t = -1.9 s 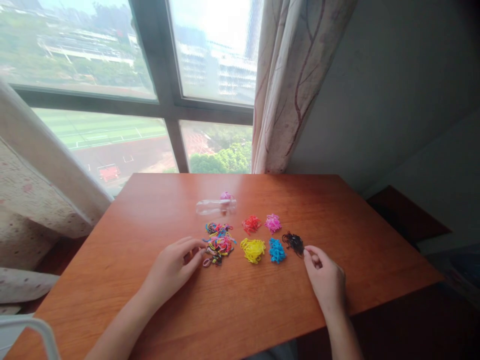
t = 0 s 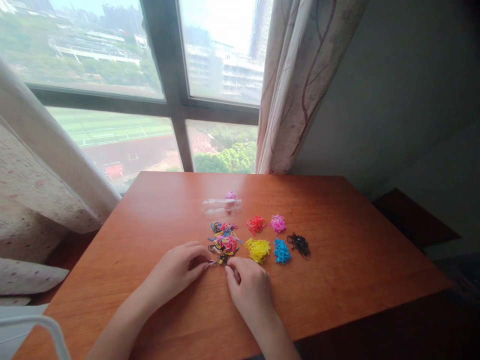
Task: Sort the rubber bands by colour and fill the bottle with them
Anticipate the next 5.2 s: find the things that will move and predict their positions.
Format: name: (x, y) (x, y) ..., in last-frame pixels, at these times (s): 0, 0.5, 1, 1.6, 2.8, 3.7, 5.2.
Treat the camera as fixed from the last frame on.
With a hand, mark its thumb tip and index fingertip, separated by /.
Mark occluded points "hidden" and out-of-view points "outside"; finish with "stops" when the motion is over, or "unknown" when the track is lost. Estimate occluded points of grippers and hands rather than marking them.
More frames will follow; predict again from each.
pink rubber band: (212, 263) (212, 263) (223, 248) (279, 215) hidden hidden hidden
black rubber band: hidden (224, 262) (225, 262) hidden (269, 259) (304, 253) hidden
left hand: (207, 264)/(212, 266) (208, 262)/(209, 267) (219, 249)/(222, 254) (278, 215)/(276, 212) (214, 242)/(215, 245) (205, 249)/(208, 252) (207, 260)/(216, 262)
right hand: (232, 268)/(228, 272) (233, 268)/(228, 271) (232, 268)/(227, 270) (231, 268)/(227, 272) (276, 267)/(272, 264) (309, 255)/(309, 255) (229, 256)/(225, 245)

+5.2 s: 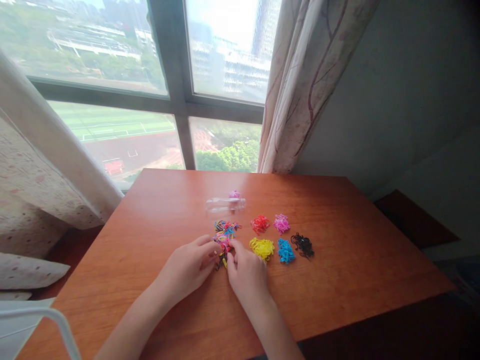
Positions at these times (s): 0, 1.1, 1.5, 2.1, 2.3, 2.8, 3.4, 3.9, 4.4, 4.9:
yellow rubber band: (224, 262) (231, 252) (253, 242) hidden hidden hidden hidden hidden hidden hidden
black rubber band: (216, 266) (216, 266) (216, 266) (216, 266) (216, 266) (215, 265) (216, 267) (301, 247) (308, 254) hidden
left hand: (211, 259)/(221, 261) (222, 255)/(227, 257) (247, 242)/(249, 247) (230, 238)/(231, 239) (214, 245)/(215, 246) (210, 251)/(211, 256) stops
right hand: (233, 255)/(229, 244) (238, 273)/(230, 265) (238, 274)/(233, 280) (237, 274)/(228, 271) (235, 274)/(229, 275) (220, 274)/(217, 274) (225, 270)/(220, 274) (301, 252)/(299, 254) (315, 256)/(312, 256) (297, 254)/(294, 256)

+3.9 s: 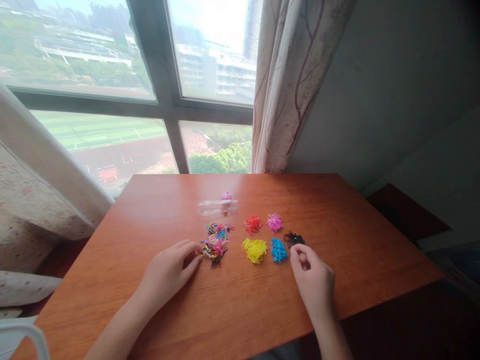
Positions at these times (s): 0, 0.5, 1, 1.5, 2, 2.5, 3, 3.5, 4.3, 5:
black rubber band: (293, 246) (301, 252) hidden hidden hidden hidden hidden hidden hidden hidden
yellow rubber band: hidden hidden hidden hidden hidden (212, 256) (238, 251) (247, 241) hidden hidden
left hand: (199, 257)/(202, 258) (200, 256)/(204, 257) (199, 256)/(202, 258) (198, 256)/(202, 256) (209, 259)/(213, 262) (208, 254)/(211, 258) (230, 248)/(234, 255) (245, 243)/(248, 245) (203, 254)/(207, 256) (201, 257)/(207, 258)
right hand: (294, 251)/(292, 253) (308, 254)/(306, 254) (289, 253)/(288, 255) (231, 269)/(227, 275) (227, 268)/(224, 272) (227, 270)/(223, 275) (227, 271)/(224, 274) (227, 273)/(223, 274) (227, 268)/(221, 262) (224, 264)/(220, 263)

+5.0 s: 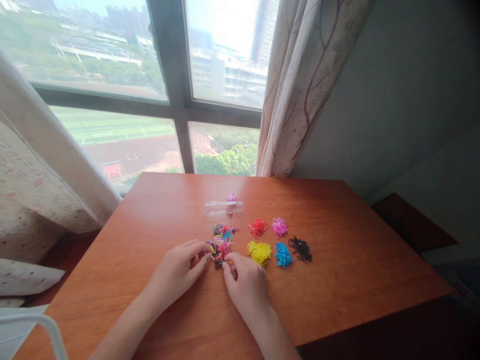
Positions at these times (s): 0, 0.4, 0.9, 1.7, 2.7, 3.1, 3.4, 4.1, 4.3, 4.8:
black rubber band: (221, 263) (220, 261) (229, 260) (309, 257) hidden hidden hidden hidden hidden hidden
red rubber band: hidden hidden hidden hidden hidden hidden (218, 252) (232, 244) (249, 229) (251, 224)
left hand: (207, 256)/(212, 258) (207, 257)/(212, 259) (213, 260)/(218, 263) (212, 259)/(217, 263) (212, 259)/(216, 259) (213, 259)/(217, 262) (213, 257)/(216, 258) (229, 243)/(231, 247) (244, 230)/(245, 234) (246, 223)/(244, 227)
right hand: (229, 264)/(224, 264) (228, 263)/(224, 263) (231, 261)/(227, 263) (314, 259)/(313, 258) (232, 269)/(227, 270) (229, 271)/(224, 272) stops

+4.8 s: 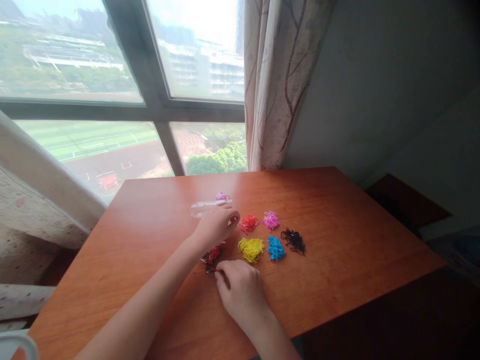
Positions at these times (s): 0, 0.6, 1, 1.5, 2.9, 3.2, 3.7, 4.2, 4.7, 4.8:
black rubber band: (211, 271) (215, 268) (253, 265) (297, 250) hidden hidden hidden hidden hidden hidden
left hand: (236, 221)/(234, 226) (204, 249)/(207, 250) (201, 254)/(207, 255) (202, 255)/(208, 255) (193, 255)/(198, 256) (193, 257)/(199, 258) (199, 257)/(202, 261) (199, 258)/(202, 260) (201, 255)/(202, 262) (204, 254)/(207, 259)
right hand: (222, 274)/(218, 277) (224, 272)/(219, 276) (262, 270)/(256, 268) (304, 252)/(303, 252) (221, 269)/(219, 275) (222, 269)/(218, 274) (221, 270)/(218, 273) stops

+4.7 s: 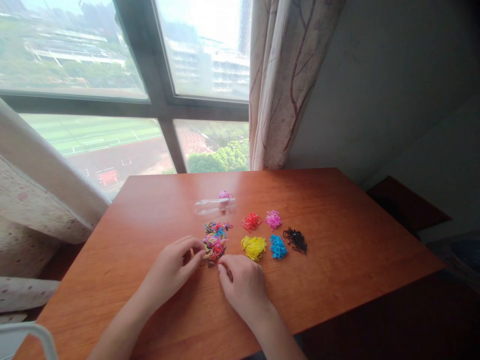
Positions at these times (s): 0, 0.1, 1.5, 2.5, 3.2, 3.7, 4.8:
pink rubber band: hidden (211, 246) (227, 224) hidden hidden hidden hidden
black rubber band: hidden hidden (216, 262) (214, 265) (217, 262) (282, 247) hidden
left hand: (205, 252)/(205, 258) (208, 250)/(210, 255) (225, 226)/(226, 229) (199, 250)/(203, 251) stops
right hand: (224, 266)/(220, 269) (224, 266)/(219, 268) (225, 267)/(219, 267) (224, 266)/(219, 267) (225, 265)/(221, 266) (285, 252)/(284, 251) (235, 264)/(229, 263)

